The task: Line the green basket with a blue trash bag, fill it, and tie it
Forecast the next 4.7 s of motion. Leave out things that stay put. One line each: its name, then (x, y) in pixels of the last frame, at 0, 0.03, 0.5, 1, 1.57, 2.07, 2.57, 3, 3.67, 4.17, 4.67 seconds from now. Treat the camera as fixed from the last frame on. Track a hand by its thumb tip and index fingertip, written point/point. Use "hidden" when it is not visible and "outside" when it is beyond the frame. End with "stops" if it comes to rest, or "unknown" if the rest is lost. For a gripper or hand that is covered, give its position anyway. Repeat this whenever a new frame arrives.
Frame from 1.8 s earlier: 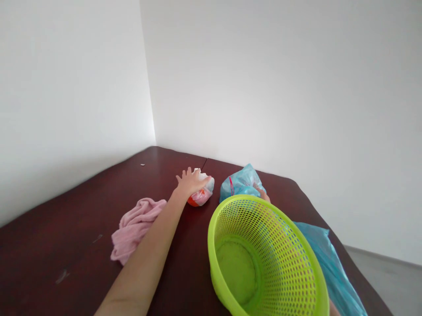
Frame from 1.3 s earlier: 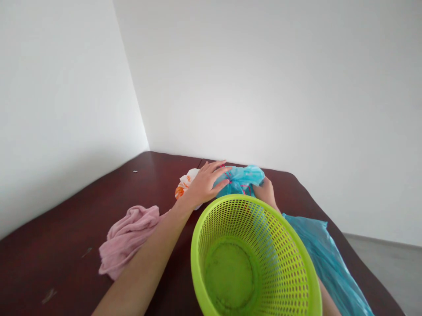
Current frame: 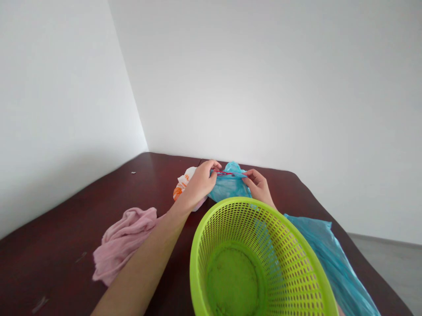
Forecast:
blue drawstring trash bag: (229, 183) (229, 183) (236, 183) (233, 186) (231, 187) (240, 183) (235, 187) (233, 191) (234, 189) (233, 181) (240, 181)
white and orange plastic bag with loop handles: hidden hidden hidden hidden hidden hidden hidden hidden (219, 190) (227, 190) (236, 193)
left hand: (214, 172)/(221, 170) (212, 171)/(219, 169) (194, 154)/(196, 155) (218, 169)/(211, 154) (220, 184)/(231, 169) (203, 176)/(215, 174) (226, 172)/(220, 174) (234, 184)/(232, 182) (198, 178)/(203, 183) (199, 169)/(210, 166) (221, 193)/(221, 174)
right hand: (240, 177)/(243, 179) (240, 177)/(244, 180) (255, 173)/(261, 178) (254, 182)/(252, 171) (236, 188)/(242, 189) (277, 169)/(273, 175) (259, 168)/(258, 174) (240, 180)/(245, 182) (261, 187)/(257, 180) (257, 181)/(259, 181) (266, 164)/(263, 172)

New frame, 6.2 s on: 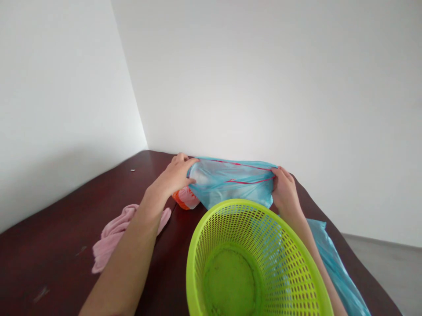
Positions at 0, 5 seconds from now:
blue drawstring trash bag: (232, 182) (279, 178)
white and orange plastic bag with loop handles: (221, 190) (191, 182)
right hand: (268, 167)/(271, 171) (327, 191)/(314, 182)

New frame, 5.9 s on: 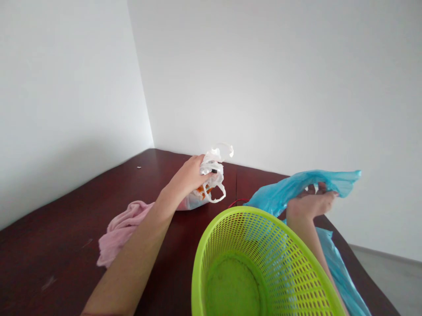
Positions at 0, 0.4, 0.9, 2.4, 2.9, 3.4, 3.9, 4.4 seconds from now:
blue drawstring trash bag: (283, 184) (283, 186) (259, 186) hidden hidden outside (341, 286) (321, 247)
blue drawstring trash bag: (338, 265) (338, 265) (338, 265) (338, 265) (338, 265) (338, 265) (338, 265) outside
white and orange plastic bag with loop handles: (204, 182) (209, 191) (216, 189) (229, 196) stops
left hand: (211, 174)/(210, 163) (214, 199)/(210, 179) (230, 194)/(231, 177) unknown

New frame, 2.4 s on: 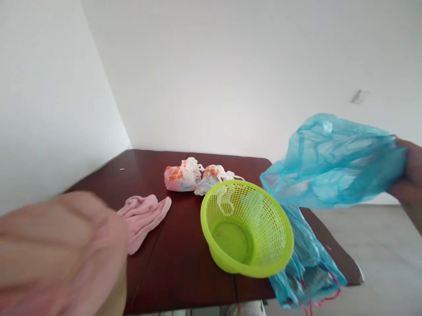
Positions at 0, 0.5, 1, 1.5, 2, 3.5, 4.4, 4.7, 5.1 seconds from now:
blue drawstring trash bag: hidden hidden (322, 259) (294, 220) (283, 201) (278, 190) (273, 160) (274, 159) (279, 157)
blue drawstring trash bag: (303, 255) (303, 255) (303, 255) (303, 255) (304, 260) (310, 231) (310, 258) stops

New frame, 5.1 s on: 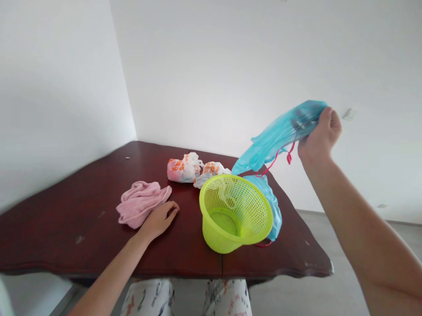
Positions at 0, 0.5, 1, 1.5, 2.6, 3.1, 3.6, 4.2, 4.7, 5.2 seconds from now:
blue drawstring trash bag: (264, 152) (265, 126) (225, 190) (258, 183) (255, 159) (247, 184) (254, 216) (245, 204) (234, 198) (235, 204)
left hand: (177, 208)/(178, 211) (211, 198)/(215, 167) (211, 175)/(218, 179) (230, 169)/(226, 183) unknown

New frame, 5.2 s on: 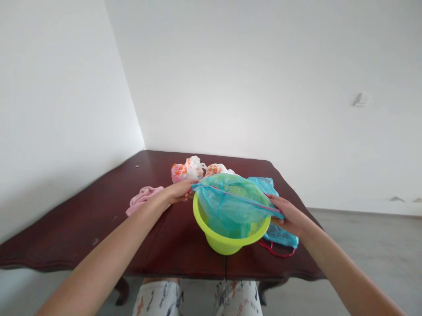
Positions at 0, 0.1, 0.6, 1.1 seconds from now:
left hand: (204, 190)/(200, 189) (199, 189)/(199, 188) (205, 227)/(209, 199) (203, 232)/(205, 232)
right hand: (261, 200)/(263, 203) (268, 204)/(268, 198) (272, 239)/(267, 225) (270, 246)/(268, 245)

